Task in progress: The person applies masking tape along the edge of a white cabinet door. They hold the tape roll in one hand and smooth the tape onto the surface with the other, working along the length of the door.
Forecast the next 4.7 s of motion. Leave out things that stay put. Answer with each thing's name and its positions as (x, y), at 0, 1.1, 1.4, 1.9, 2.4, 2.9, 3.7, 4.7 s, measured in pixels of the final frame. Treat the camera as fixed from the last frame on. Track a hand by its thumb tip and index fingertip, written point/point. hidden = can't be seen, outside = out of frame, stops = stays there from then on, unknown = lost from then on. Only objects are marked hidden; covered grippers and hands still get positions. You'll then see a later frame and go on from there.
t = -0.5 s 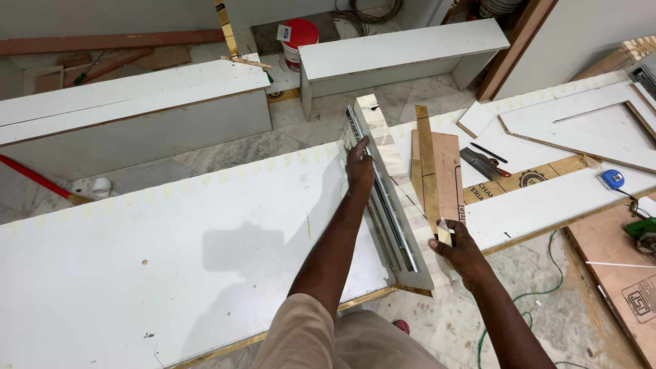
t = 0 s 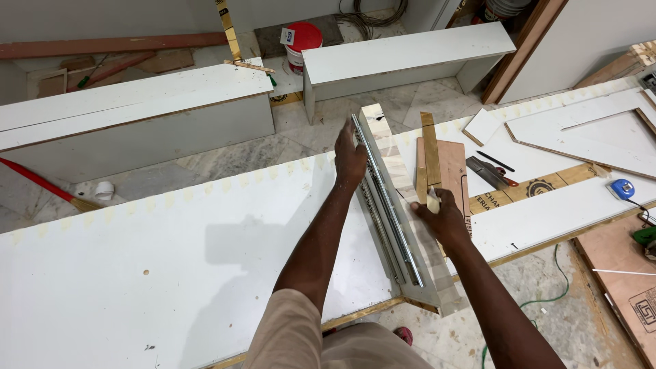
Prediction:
roll of masking tape: (433, 202) (421, 193) (419, 193) (416, 194) (414, 195) (419, 186) (442, 212) (446, 218)
left hand: (359, 147)/(347, 118) (362, 146)/(365, 123) (356, 145)/(353, 118) (353, 142)/(365, 122) (351, 140)/(361, 126) (385, 189)/(369, 176) (419, 254)/(398, 223) (420, 263)/(404, 236)
right hand: (413, 205)/(431, 194) (402, 199)/(422, 185) (399, 200)/(419, 186) (398, 200)/(418, 186) (395, 203)/(417, 187) (397, 196)/(423, 178) (420, 216)/(439, 205) (424, 226)/(440, 208)

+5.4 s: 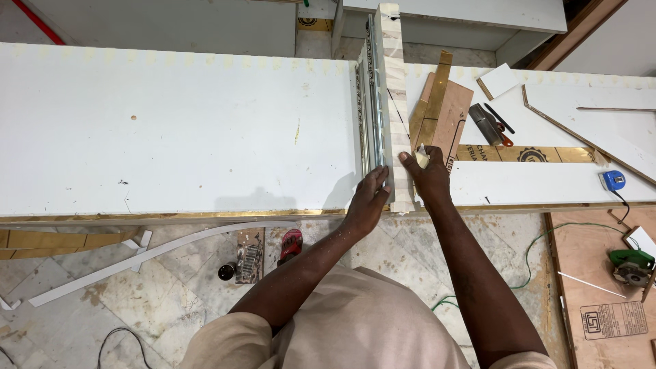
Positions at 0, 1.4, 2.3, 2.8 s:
roll of masking tape: (421, 158) (431, 188) (420, 210) (417, 209)
left hand: (387, 188)/(380, 166) (393, 207)/(391, 202) (385, 207)/(377, 213) (382, 206)/(373, 215)
right hand: (401, 154)/(422, 152) (403, 203)/(432, 176) (413, 206)/(423, 189) (410, 205)/(420, 187)

